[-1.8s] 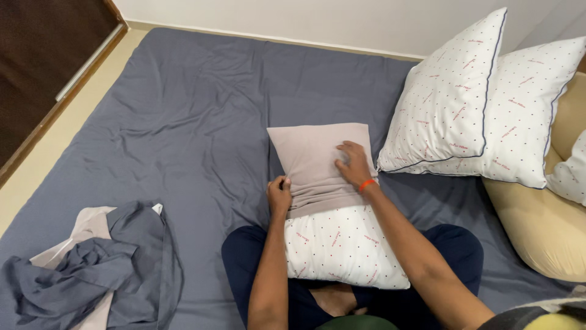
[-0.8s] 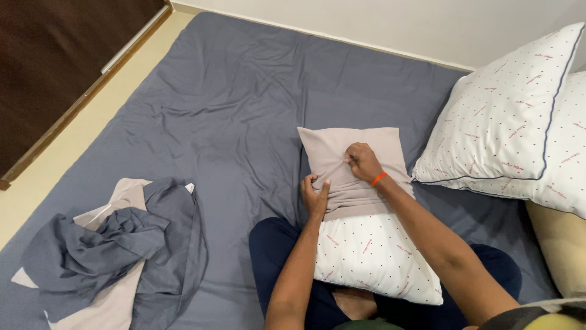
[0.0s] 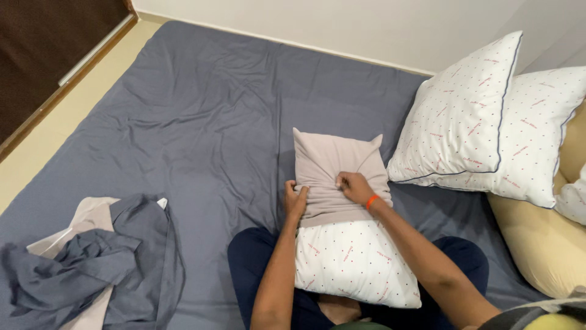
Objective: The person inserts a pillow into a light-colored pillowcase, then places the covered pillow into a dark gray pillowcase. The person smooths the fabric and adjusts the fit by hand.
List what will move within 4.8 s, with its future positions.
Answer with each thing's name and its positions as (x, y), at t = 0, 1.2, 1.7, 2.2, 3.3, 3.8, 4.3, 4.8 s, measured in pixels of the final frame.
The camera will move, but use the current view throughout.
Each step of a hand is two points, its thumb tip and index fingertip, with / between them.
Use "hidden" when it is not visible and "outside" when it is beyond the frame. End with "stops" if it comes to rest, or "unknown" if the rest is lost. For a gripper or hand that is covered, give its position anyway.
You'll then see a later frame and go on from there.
white dotted pillow: (350, 258) (348, 256) (348, 254) (366, 255) (367, 221) (332, 223) (329, 226) (322, 230)
light pinkish-beige pillowcase: (341, 178) (340, 183) (339, 180) (346, 176) (342, 157) (340, 155) (345, 157) (344, 161)
left hand: (307, 185)/(296, 180) (299, 158)/(307, 160) (293, 168)/(289, 173) (342, 205)/(306, 190) (348, 217)/(343, 199) (389, 250)/(377, 200) (384, 235)/(371, 209) (371, 228)/(353, 206)
right hand: (342, 184)/(339, 185) (375, 162)/(377, 155) (377, 166)/(375, 166) (387, 208)/(393, 201) (394, 194)/(392, 180) (386, 195)/(385, 187) (380, 199)/(380, 189) (376, 207)/(378, 199)

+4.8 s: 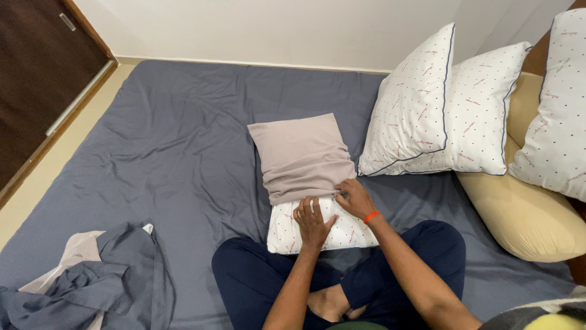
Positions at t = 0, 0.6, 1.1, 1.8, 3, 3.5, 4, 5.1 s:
white dotted pillow: (291, 225) (323, 230) (324, 233) (327, 234) (307, 228) (310, 230) (308, 226) (322, 228)
left hand: (337, 217)/(316, 198) (328, 218)/(299, 196) (324, 216)/(296, 196) (322, 217)/(289, 200) (344, 204)/(334, 190) (341, 204)/(331, 189) (337, 202)/(333, 198) (277, 195)/(276, 200)
right hand: (337, 196)/(338, 188) (321, 202)/(319, 194) (307, 207)/(307, 205) (330, 206)/(320, 193) (358, 194)/(352, 187) (367, 197)/(355, 180) (358, 195)/(351, 185) (348, 187)/(340, 176)

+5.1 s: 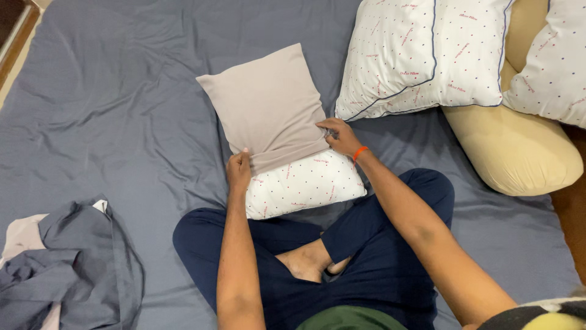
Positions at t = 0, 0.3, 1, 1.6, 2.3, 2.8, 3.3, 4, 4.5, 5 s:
white dotted pillow: (302, 183) (303, 182) (301, 188) (302, 187) (300, 201) (303, 210) (312, 202) (315, 202) (319, 195) (321, 197)
light pinkish-beige pillowcase: (269, 108) (270, 108) (276, 117) (271, 103) (294, 126) (299, 134) (295, 128) (289, 129) (278, 127) (276, 129)
left hand: (251, 153)/(251, 158) (271, 170)/(252, 156) (253, 157)/(249, 155) (211, 105)/(212, 112) (239, 161)/(238, 161) (251, 170)/(252, 168) (299, 181)/(276, 157) (310, 181)/(295, 164) (300, 174)/(301, 173) (315, 178)/(301, 173)
right hand: (327, 136)/(318, 126) (328, 131)/(328, 130) (326, 139)/(325, 136) (340, 86)/(336, 92) (332, 149)/(340, 152) (344, 175)/(350, 174) (344, 130)/(347, 135) (317, 156)/(316, 159) (327, 105)/(330, 90) (305, 98)/(309, 99)

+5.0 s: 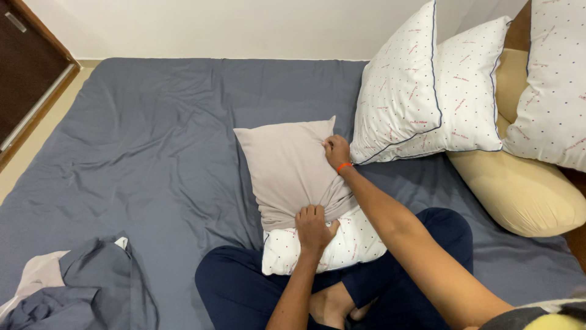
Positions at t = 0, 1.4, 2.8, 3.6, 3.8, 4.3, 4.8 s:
white dotted pillow: (341, 240) (326, 239) (322, 238) (321, 239) (319, 238) (326, 235) (322, 236)
left hand: (337, 220)/(323, 215) (285, 167)/(281, 161) (285, 140)/(285, 140) (255, 117)/(255, 120) (286, 135)/(243, 129) (272, 147)/(251, 156) (253, 146)/(254, 154)
right hand: (323, 144)/(326, 145) (308, 161)/(307, 150) (310, 171)/(310, 165) (312, 168)/(311, 161) (307, 167)/(305, 160) (329, 111)/(334, 111) (305, 127)/(307, 122)

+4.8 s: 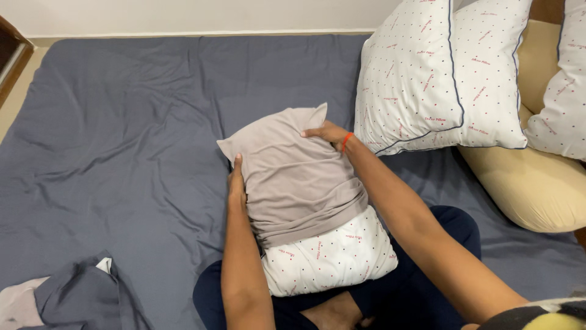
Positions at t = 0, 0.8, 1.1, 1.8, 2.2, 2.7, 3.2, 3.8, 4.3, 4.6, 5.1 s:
white dotted pillow: (328, 253) (280, 206) (282, 200) (348, 294) (324, 222) (344, 233) (351, 242) (346, 250) (315, 250) (320, 245) (326, 234)
light pinkish-beige pillowcase: (295, 176) (287, 131) (276, 145) (313, 178) (290, 159) (292, 166) (294, 170) (295, 175) (295, 175) (298, 174) (293, 164)
left hand: (242, 156)/(244, 161) (262, 166)/(211, 143) (269, 180)/(244, 160) (251, 141)/(237, 162) (275, 193)/(250, 181) (332, 219)/(308, 194) (350, 229)/(328, 204) (335, 226)/(326, 217) (264, 249)/(257, 228) (282, 240)/(261, 217) (269, 242)/(263, 217)
right hand: (301, 134)/(302, 124) (330, 128)/(339, 98) (313, 148)/(318, 117) (340, 106)/(341, 116) (337, 166)/(341, 151) (368, 199)/(363, 184) (359, 205)/(353, 195) (358, 222)/(351, 201) (348, 245)/(334, 212) (349, 238)/(337, 209) (383, 219)/(364, 186)

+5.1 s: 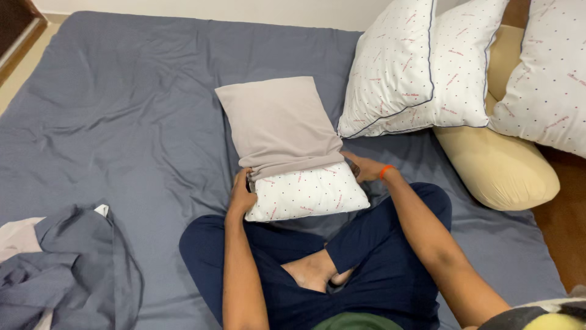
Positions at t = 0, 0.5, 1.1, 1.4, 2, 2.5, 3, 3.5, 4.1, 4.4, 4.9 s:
white dotted pillow: (304, 191) (289, 182) (273, 188) (269, 187) (273, 183) (292, 181) (290, 191) stops
left hand: (253, 193)/(250, 169) (239, 174)/(232, 171) (327, 153)/(327, 153) (324, 154)/(324, 154) (330, 165)/(332, 158) (269, 180)/(263, 165) (273, 176)/(269, 161) (274, 182)/(269, 171) (286, 164)/(277, 157) (277, 161)/(274, 165) (247, 174)/(246, 163)
right hand: (356, 182)/(341, 154) (327, 164)/(331, 144) (315, 213)/(320, 161) (316, 203)/(312, 173) (315, 176)/(316, 161) (320, 170)/(313, 153) (310, 186)/(308, 177) (305, 178)/(300, 157) (301, 153)/(303, 154) (302, 161)/(304, 158) (329, 154)/(327, 155)

